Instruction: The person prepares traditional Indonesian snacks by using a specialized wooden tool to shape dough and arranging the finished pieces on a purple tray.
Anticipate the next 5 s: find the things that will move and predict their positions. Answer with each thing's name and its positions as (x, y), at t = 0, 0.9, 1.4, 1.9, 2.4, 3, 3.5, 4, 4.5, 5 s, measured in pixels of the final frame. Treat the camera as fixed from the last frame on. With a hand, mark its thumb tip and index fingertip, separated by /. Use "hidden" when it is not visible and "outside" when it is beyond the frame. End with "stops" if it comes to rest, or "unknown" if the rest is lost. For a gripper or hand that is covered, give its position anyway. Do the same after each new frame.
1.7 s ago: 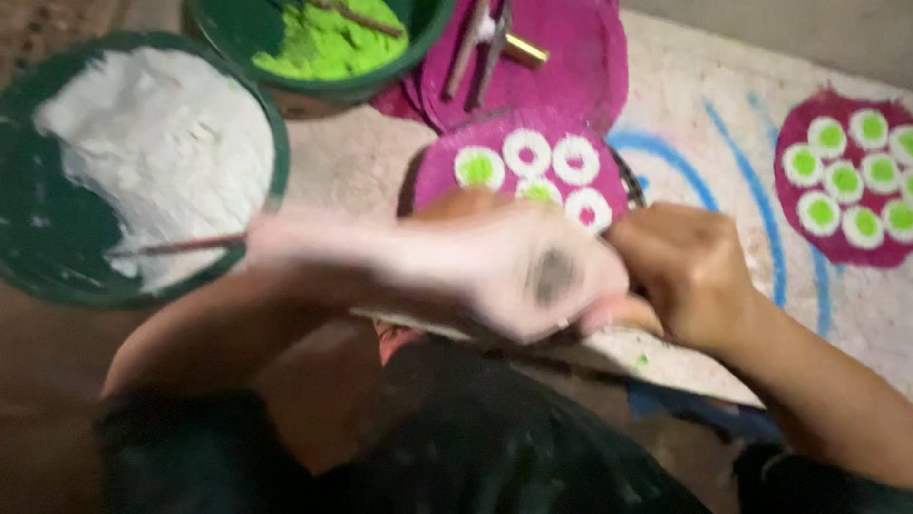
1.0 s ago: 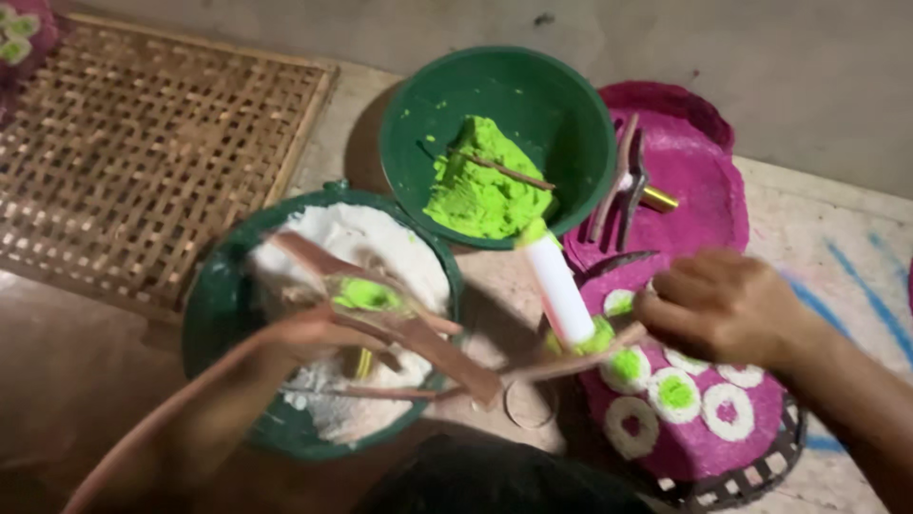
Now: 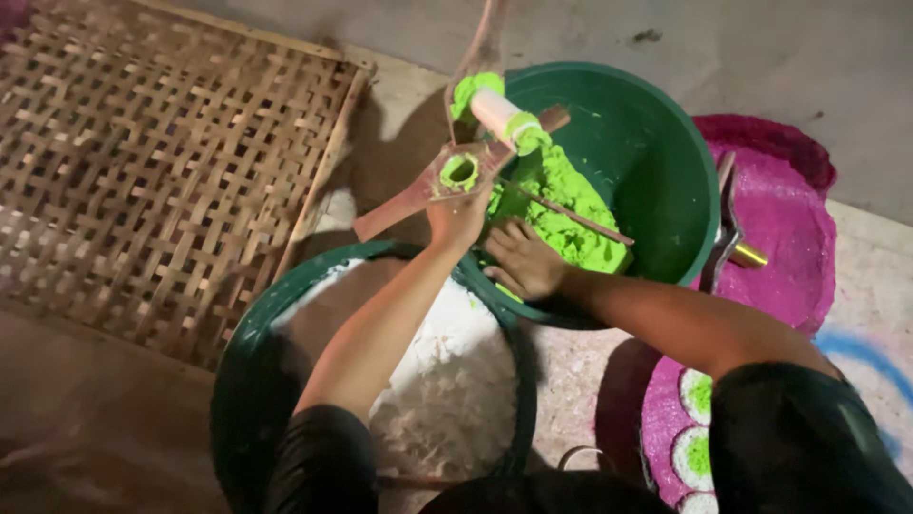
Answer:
wooden dough press with green residue: (464, 157) (451, 154) (450, 143) (453, 138) (528, 214) (497, 178) (514, 186) (494, 188) (502, 194) (517, 186)
wooden spatula for green dough: (573, 216) (514, 188) (592, 235) (540, 283) (639, 270) (594, 261) (629, 233) (604, 243) (643, 243) (638, 266)
left hand: (488, 167)/(477, 154) (473, 165)/(461, 147) (471, 161)/(462, 144) (475, 156)/(466, 138) (540, 248)/(530, 201) (493, 218)/(498, 197) (505, 218)/(512, 195) (515, 206)/(505, 175) (518, 223)/(506, 174) (533, 212)/(520, 184)
right hand: (489, 271)/(487, 246) (539, 205)/(542, 185) (577, 240)/(557, 227) (547, 291)/(540, 281) (658, 278)/(637, 270) (632, 250)/(624, 230) (582, 247)/(581, 239) (621, 238)/(626, 229) (661, 240)/(665, 233) (630, 273)/(629, 256)

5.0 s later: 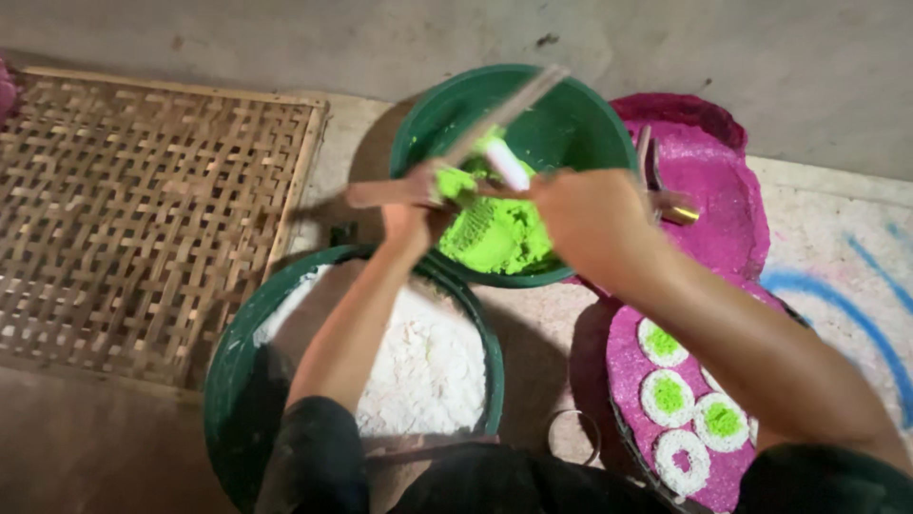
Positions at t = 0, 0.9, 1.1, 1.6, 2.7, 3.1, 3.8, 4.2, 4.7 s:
wooden dough press with green residue: (454, 174) (449, 125) (439, 96) (672, 316) (713, 422) (679, 393) (781, 394) (775, 392) (782, 384)
wooden spatula for green dough: (531, 194) (511, 221) (547, 230) (587, 257) stops
left hand: (470, 192)/(457, 174) (464, 153)/(429, 108) (471, 135)/(461, 133) (649, 368)/(658, 330) (608, 365)/(643, 331) (567, 342)/(588, 346) (692, 346)/(741, 317) (684, 311)/(703, 321) (716, 301)/(738, 306)
right hand: (546, 215)/(544, 203) (530, 245)/(520, 220) (557, 223)/(551, 195) (906, 350)/outside (791, 436)/(749, 477) (732, 433)/(733, 461) (861, 421)/(829, 464) (829, 437)/(824, 474) (847, 421)/(814, 458)

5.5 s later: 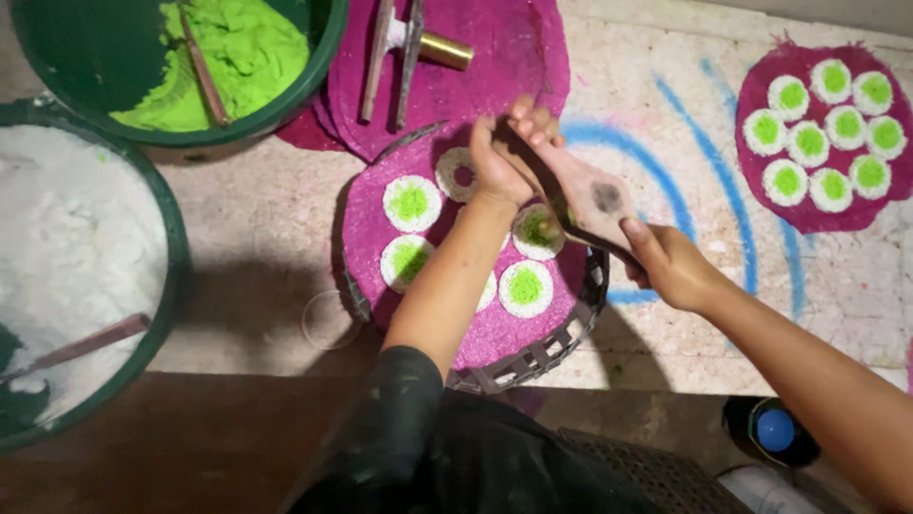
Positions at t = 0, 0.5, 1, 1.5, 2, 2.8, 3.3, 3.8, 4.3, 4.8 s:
wooden dough press with green residue: (591, 197) (566, 155) (544, 144) (496, 141) (484, 122) (445, 13) stops
pink round mat with nine snacks: (471, 250) (471, 250) (471, 250) (471, 250) (471, 250) (471, 250) (471, 250) (468, 269) (551, 285) (872, 257)
left hand: (492, 108)/(510, 115) (448, 48)/(475, 67) (434, 50)/(459, 67) (363, 59)/(392, 70) (342, 17)/(385, 33) (365, 246)/(355, 215) (351, 245)/(349, 223) (354, 249)/(345, 240) (478, 226)/(469, 218) (833, 202)/(825, 194)
right hand: (628, 223)/(626, 269) (606, 178)/(603, 226) (582, 167)/(585, 203) (526, 161)/(541, 201) (520, 138)/(528, 174) (533, 105)/(540, 77) (578, 247)/(588, 239) (581, 239)/(586, 239) (686, 260)/(692, 261) outside

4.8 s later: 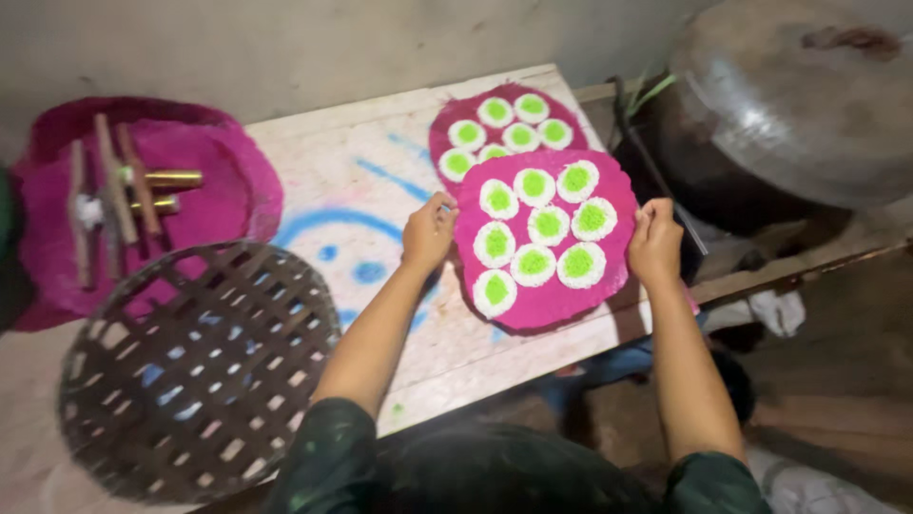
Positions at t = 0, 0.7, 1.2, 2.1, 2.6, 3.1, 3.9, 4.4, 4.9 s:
wooden dough press with green residue: (128, 178) (128, 178) (128, 178) (220, 245) (346, 195) (317, 194) stops
wooden dough press with white residue: (93, 211) (93, 211) (93, 211) (93, 211) (93, 211) (102, 184) outside outside (55, 228)
dark round woven tray: (200, 371) (200, 371) (263, 334) (172, 349) (164, 355) outside stops
plain pink round mat: (157, 200) (157, 200) (157, 200) (157, 200) (157, 200) (164, 171) (77, 117) (136, 206) (202, 344)
left hand: (455, 211)/(450, 208) (290, 321)/(283, 308) (52, 471)/(13, 467) (69, 371)/(37, 354) (124, 338)/(78, 317) (155, 229)/(88, 200) (32, 233)/outside outside (95, 290)/(94, 278)
right hand: (639, 209)/(642, 211) (568, 251)/(568, 244) (208, 230)/(218, 206) (231, 287)/(231, 250) (347, 234)/(351, 206) (209, 179)/(234, 169) (77, 36)/(73, 1) (229, 111)/(255, 64) (301, 310)/(319, 269)

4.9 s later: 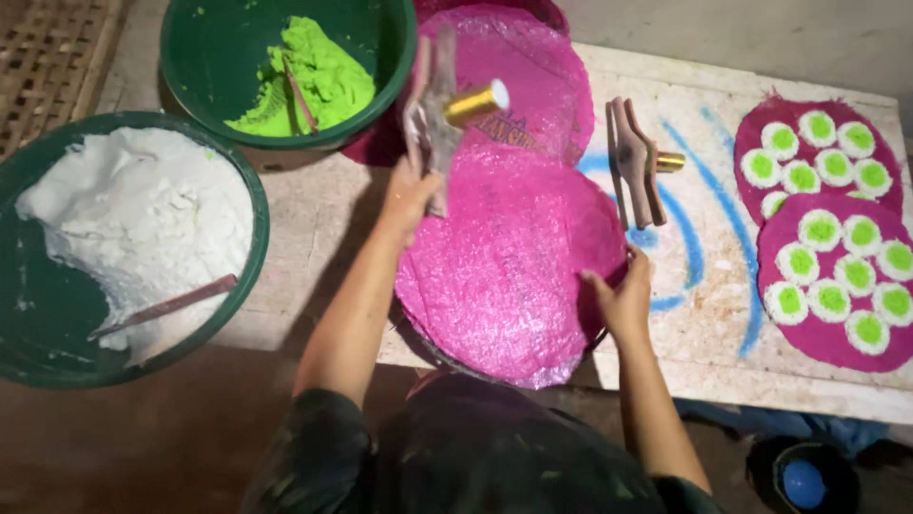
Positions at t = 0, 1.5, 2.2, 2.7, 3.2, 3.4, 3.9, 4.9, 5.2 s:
wooden dough press with white residue: (435, 117) (514, 242) (417, 233) (401, 240) (388, 230) (400, 247) (568, 226) outside outside
plain pink round mat: (511, 271) (489, 262) stops
thin white ring mold: hidden (391, 257) hidden hidden (412, 268) (415, 267) (423, 266) (447, 224) (447, 224)
left hand: (436, 184)/(431, 171) (378, 255)/(370, 246) (307, 185)/(350, 194) (313, 205)/(345, 216) (296, 187)/(332, 204) (314, 202)/(348, 212) (435, 297)/(404, 226) (476, 454)/(489, 443) (344, 453)/(367, 425)
right hand: (587, 275)/(630, 247) (550, 322)/(515, 311) (488, 235)/(512, 285) (457, 249)/(487, 278) (441, 246)/(453, 247) (464, 256)/(488, 287) (631, 270)/(580, 285) outside/(572, 466) (526, 499)/(534, 450)

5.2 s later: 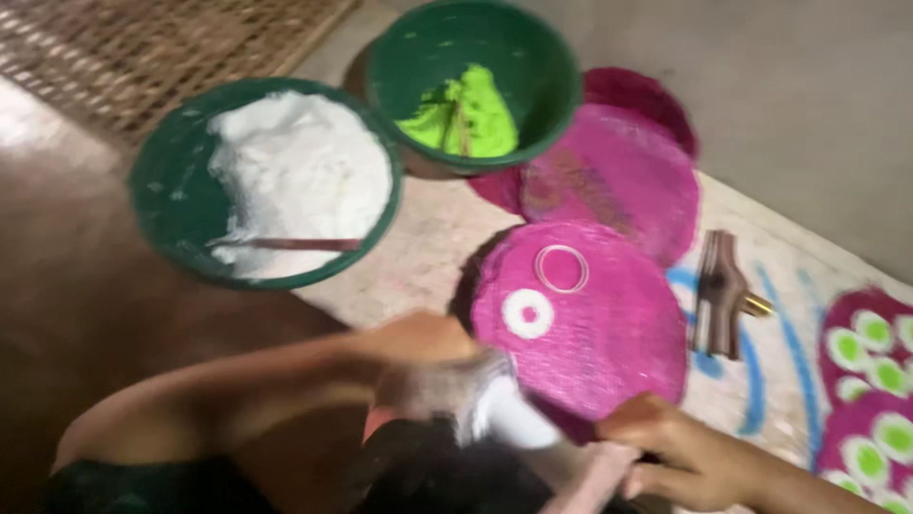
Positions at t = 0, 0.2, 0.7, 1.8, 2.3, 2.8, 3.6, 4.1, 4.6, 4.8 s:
wooden dough press with white residue: (492, 407) (345, 287) (119, 158) (112, 162) (118, 162) (143, 143) (239, 149) (224, 110) (233, 141) (276, 162)
wooden spatula for white dough: (292, 244) (292, 244) (317, 255) (314, 245) (337, 198) (401, 227) (406, 191) (394, 237) (420, 206) (408, 182)
left hand: (466, 387)/(487, 376) (337, 324)/(367, 300) (149, 164)/(132, 151) (153, 167)/(112, 142) (150, 164)/(115, 138) (172, 153)/(143, 131) (270, 166)/(267, 154) (254, 137)/(226, 87) (265, 156)/(244, 100) (284, 180)/(271, 127)
right hand: (624, 491)/(626, 466) (554, 320)/(546, 298) (285, 236)/(292, 219) (251, 216)/(246, 203) (252, 200)/(261, 202) (347, 210)/(330, 205) (359, 175)/(340, 158) (344, 228)/(335, 199) (358, 199)/(345, 173) (342, 176)/(331, 166)

